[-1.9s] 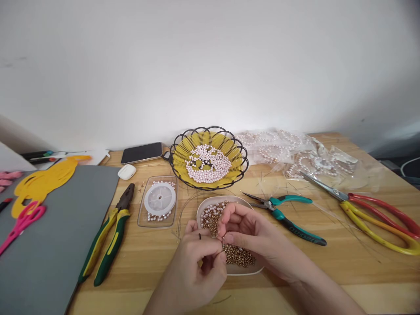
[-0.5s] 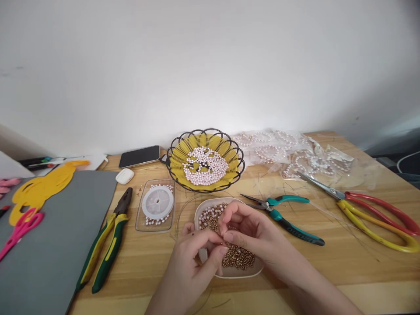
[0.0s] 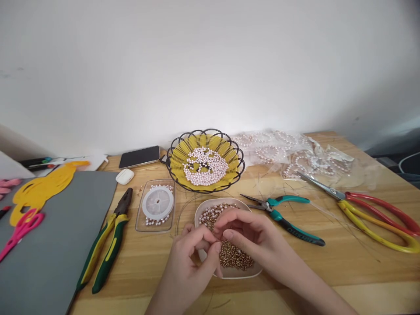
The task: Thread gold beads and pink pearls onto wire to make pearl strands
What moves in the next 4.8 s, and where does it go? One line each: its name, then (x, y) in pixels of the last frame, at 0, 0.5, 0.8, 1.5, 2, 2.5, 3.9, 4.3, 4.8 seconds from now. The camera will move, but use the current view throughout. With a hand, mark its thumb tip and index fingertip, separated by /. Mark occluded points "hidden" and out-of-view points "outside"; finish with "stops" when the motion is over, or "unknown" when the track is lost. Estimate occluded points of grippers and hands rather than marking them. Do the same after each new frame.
thin wire strung with gold beads: (219, 240) (217, 243) (216, 242) (218, 244) (220, 242) (222, 248) (221, 245) stops
left hand: (214, 242)/(216, 258) (212, 246)/(212, 262) (211, 244)/(210, 259) (211, 248)/(210, 266) (212, 244)/(212, 264) (217, 249)/(214, 265) (216, 245)/(215, 264) stops
right hand: (220, 233)/(216, 231) (216, 238)/(216, 249) (217, 242)/(217, 251) (218, 242)/(224, 254) (219, 235)/(217, 240) (220, 242)/(225, 252) (218, 238)/(223, 246) (216, 235)/(222, 246) (216, 234)/(223, 245)

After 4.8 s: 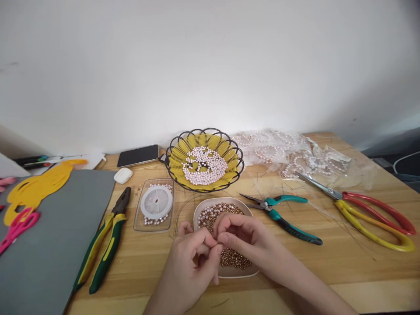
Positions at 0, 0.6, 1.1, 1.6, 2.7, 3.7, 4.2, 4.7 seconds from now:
large scissors with red and yellow handles: (354, 207) (354, 207) (354, 207) (354, 207) (354, 207) hidden hidden (325, 310)
thin wire strung with gold beads: (219, 243) (220, 246) (219, 246) (220, 250) (217, 241) (226, 228) (239, 234) (238, 266)
left hand: (214, 243)/(213, 260) (216, 246)/(213, 264) (217, 247)/(214, 266) (217, 250)/(211, 268) (213, 242)/(210, 258) (232, 229)/(224, 240) (246, 235)/(242, 234) (246, 272)/(256, 266)

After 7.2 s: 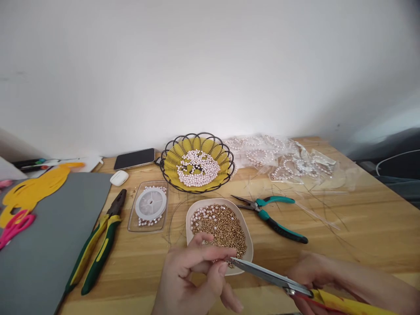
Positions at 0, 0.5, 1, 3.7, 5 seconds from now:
left hand: (223, 260)/(237, 255) (225, 262)/(242, 261) (219, 262)/(240, 266) (221, 260)/(239, 260) (218, 257)/(236, 259)
right hand: outside outside/(301, 306) outside/(300, 303) outside/(288, 309) unknown

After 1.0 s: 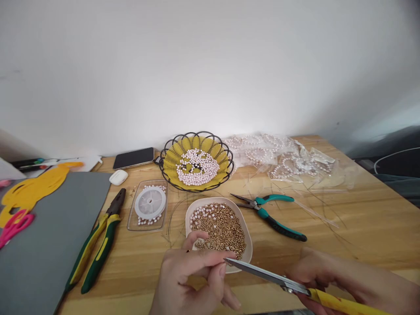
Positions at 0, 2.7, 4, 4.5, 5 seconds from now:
large scissors with red and yellow handles: (302, 291) (300, 293) hidden (328, 216) (327, 213)
thin wire strung with gold beads: (224, 259) (223, 256) (220, 256) (217, 246) (201, 233)
left hand: (218, 260)/(239, 264) (220, 259)/(238, 258) (217, 256)/(235, 257) (212, 248)/(223, 242) (196, 235)/(199, 237)
right hand: outside/(298, 300) outside/(287, 306) unknown

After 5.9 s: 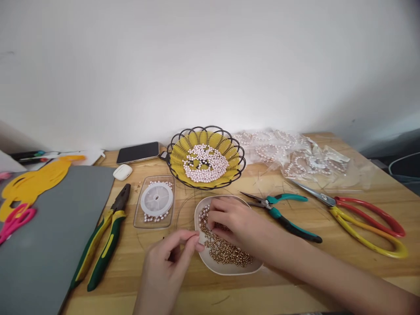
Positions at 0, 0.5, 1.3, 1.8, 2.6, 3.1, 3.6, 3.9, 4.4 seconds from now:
thin wire strung with gold beads: (199, 234) (201, 237) (202, 239) (203, 241) (204, 241) (205, 239) (222, 231) (219, 224) (216, 225)
left hand: (193, 238)/(198, 244) (194, 240)/(201, 247) (196, 241)/(202, 249) (197, 244)/(204, 252) (199, 244)/(205, 254) (198, 242)/(205, 249) (216, 236)/(223, 241) (210, 228)/(218, 232) (207, 228)/(214, 232)
right hand: (210, 227)/(212, 233) (217, 221)/(213, 227) (215, 241)/(218, 248) (217, 233)/(220, 243) (220, 225)/(220, 234) (220, 227)/(222, 238) (225, 224)/(224, 227) (225, 220)/(224, 225) (213, 233)/(210, 234)

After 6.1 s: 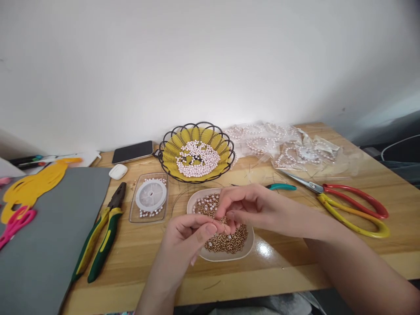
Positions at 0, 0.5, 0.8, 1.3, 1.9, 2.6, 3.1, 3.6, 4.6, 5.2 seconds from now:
thin wire strung with gold beads: (224, 227) (224, 224) (220, 218) (219, 221) (218, 217) (224, 217) (228, 218) (230, 219) (231, 220) (233, 203)
left hand: (219, 220)/(225, 230) (217, 220)/(223, 227) (212, 215)/(216, 222) (215, 218)/(220, 225) (213, 217)/(220, 223) (217, 222)/(225, 228) (220, 223)/(230, 226) (223, 224)/(232, 228) (223, 222)/(233, 224) (228, 209)/(236, 211)
right hand: (225, 220)/(219, 224) (228, 225)/(230, 232) (223, 223)/(230, 229) (221, 225)/(220, 223) (218, 211)/(220, 219) (224, 209)/(227, 216) (226, 217)/(229, 220) (228, 215)/(233, 219) (235, 209)/(229, 209) (229, 198)/(235, 192)

